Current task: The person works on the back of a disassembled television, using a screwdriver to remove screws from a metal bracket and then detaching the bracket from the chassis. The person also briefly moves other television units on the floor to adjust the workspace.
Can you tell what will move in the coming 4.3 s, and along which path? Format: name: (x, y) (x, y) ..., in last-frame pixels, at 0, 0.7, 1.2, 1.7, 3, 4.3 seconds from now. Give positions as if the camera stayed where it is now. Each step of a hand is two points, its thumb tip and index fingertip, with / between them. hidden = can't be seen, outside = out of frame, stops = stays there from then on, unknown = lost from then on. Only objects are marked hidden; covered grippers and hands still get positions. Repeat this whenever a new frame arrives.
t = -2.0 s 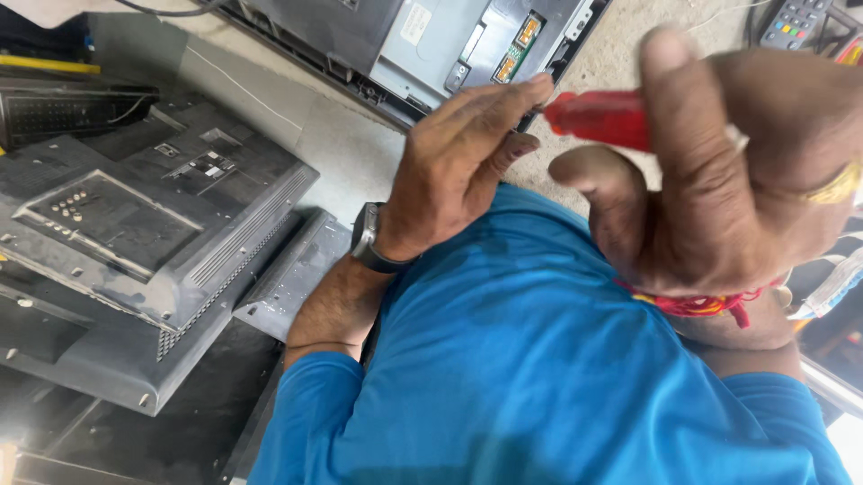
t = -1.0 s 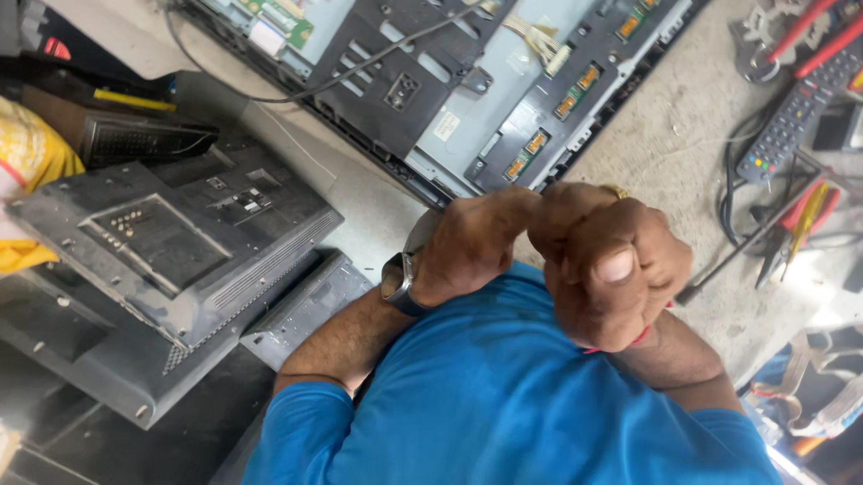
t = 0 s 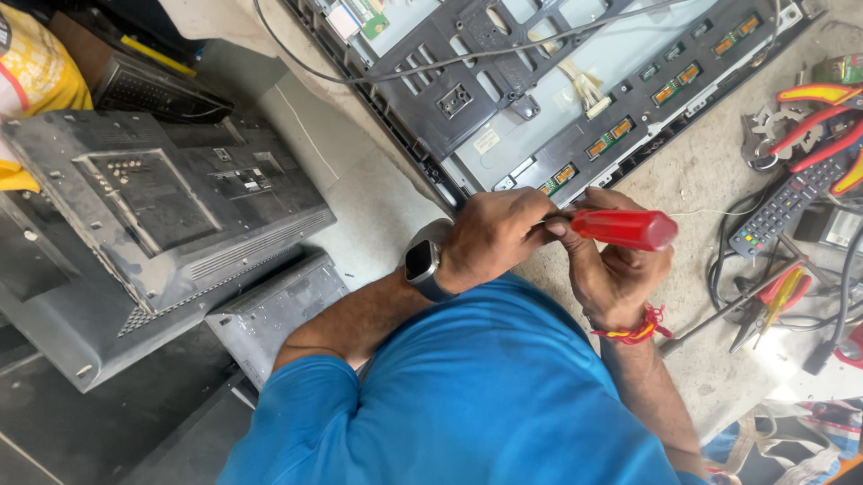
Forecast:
red-handled screwdriver: (600, 225) (596, 235) (607, 225) (610, 223) (565, 193) (483, 186)
left hand: (567, 229)/(547, 211) (549, 231)/(544, 207) (542, 231)/(534, 214) (539, 223)/(532, 210) (510, 203)/(516, 178) (497, 193)/(492, 186)
right hand: (561, 223)/(593, 195) (548, 228)/(565, 210) (551, 222)/(564, 200) (546, 217)/(558, 206) (521, 194)/(527, 185) (509, 200)/(527, 183)

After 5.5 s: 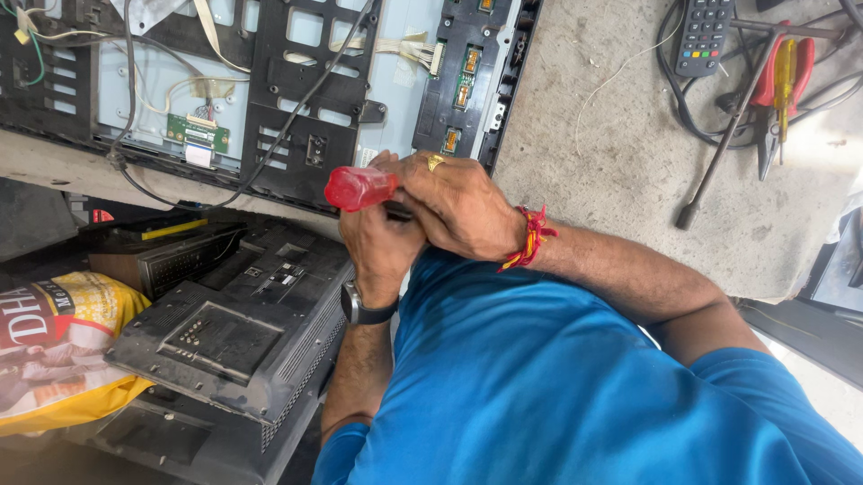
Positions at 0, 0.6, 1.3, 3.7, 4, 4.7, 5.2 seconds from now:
red-handled screwdriver: (367, 187) (526, 68) hidden outside outside outside outside
left hand: (424, 196)/(395, 165) (468, 202)/(381, 147) (439, 206)/(394, 168) (517, 15)/(516, 6) (515, 17)/outside (497, 12)/(474, 16) (497, 7)/outside
right hand: (395, 206)/(390, 184) (530, 56)/(539, 43) (548, 9)/(563, 17) outside outside (480, 19)/outside outside

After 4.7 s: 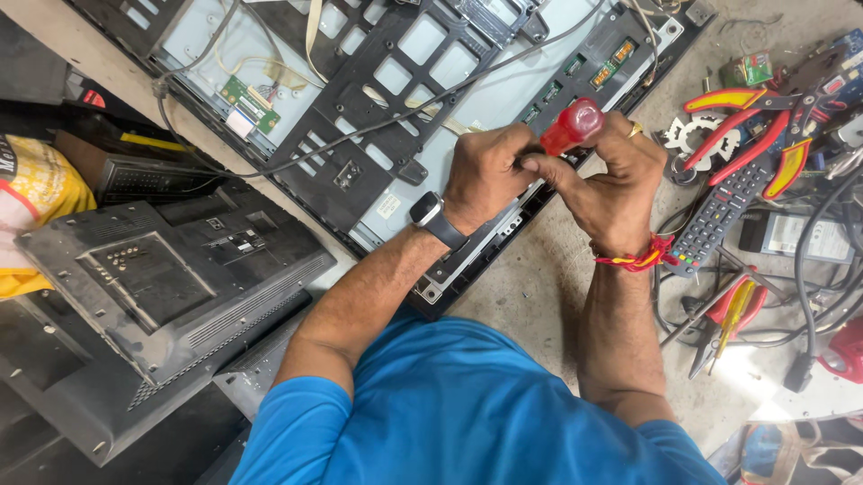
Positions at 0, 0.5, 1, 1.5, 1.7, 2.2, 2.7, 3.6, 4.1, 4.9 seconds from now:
red-handled screwdriver: (564, 133) (595, 105) (609, 87) (598, 99) (596, 121) (595, 109) (597, 124) (613, 142) (628, 158) (644, 132)
left hand: (548, 155)/(529, 150) (550, 149)/(553, 141) (556, 152)/(553, 137) (563, 156)/(552, 141) (563, 165)/(544, 137) (549, 165)/(557, 98) (476, 130)/(487, 98) (537, 154)/(527, 154) (561, 165)/(554, 163) (579, 150)/(578, 153)
right hand: (533, 158)/(565, 140) (550, 135)/(571, 127) (561, 126)/(569, 108) (556, 141)/(570, 124) (552, 147)/(566, 127) (556, 146)/(559, 129) (566, 142)/(572, 132) (543, 133)/(562, 130) (765, 141)/(716, 165) (738, 99)/(716, 135)

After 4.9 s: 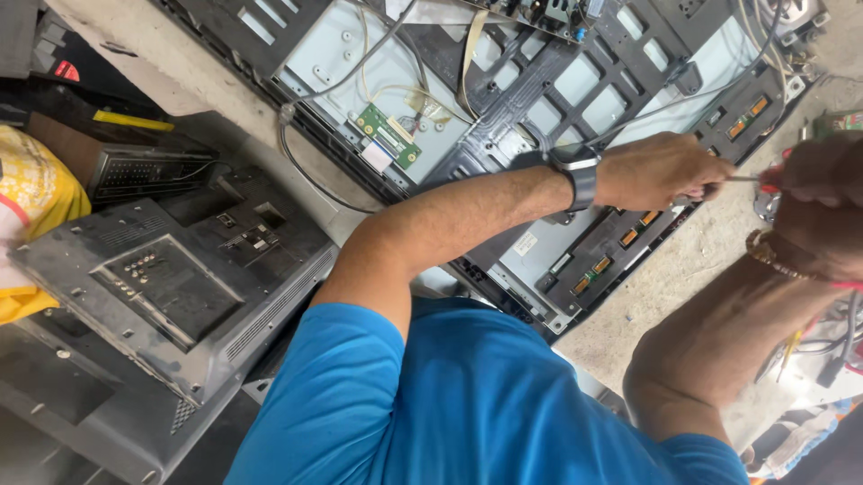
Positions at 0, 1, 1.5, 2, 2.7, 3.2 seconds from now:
red-handled screwdriver: (769, 179) (718, 177) (798, 168) (782, 155) hidden hidden
left hand: (699, 189)/(702, 192) (684, 186)/(707, 179) (697, 170)/(699, 167) (703, 184)/(686, 161) (669, 184)/(672, 168) (675, 188)/(669, 175)
right hand: outside/(844, 192) outside/(823, 126) (716, 165)/(749, 164) (728, 159)/(734, 153) (710, 164)/(708, 168) (701, 177)/(714, 172)

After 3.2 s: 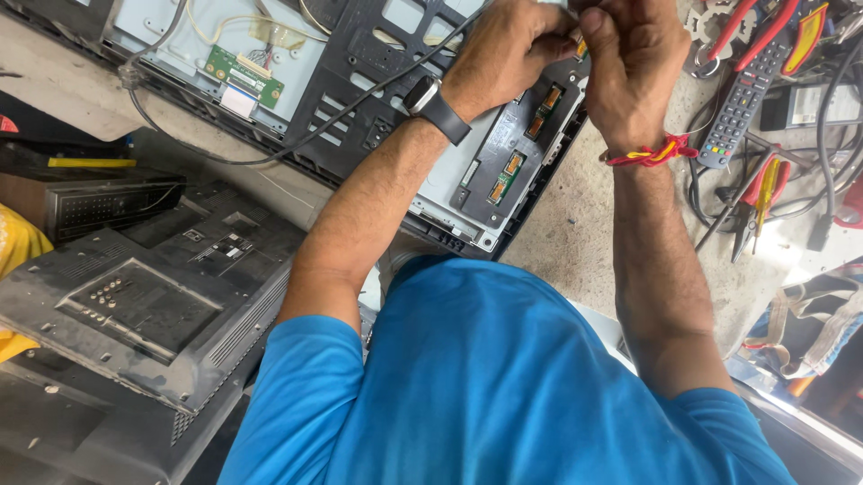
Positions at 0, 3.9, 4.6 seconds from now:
left hand: (578, 51)/(567, 38) outside outside
right hand: (581, 16)/(593, 4) outside outside

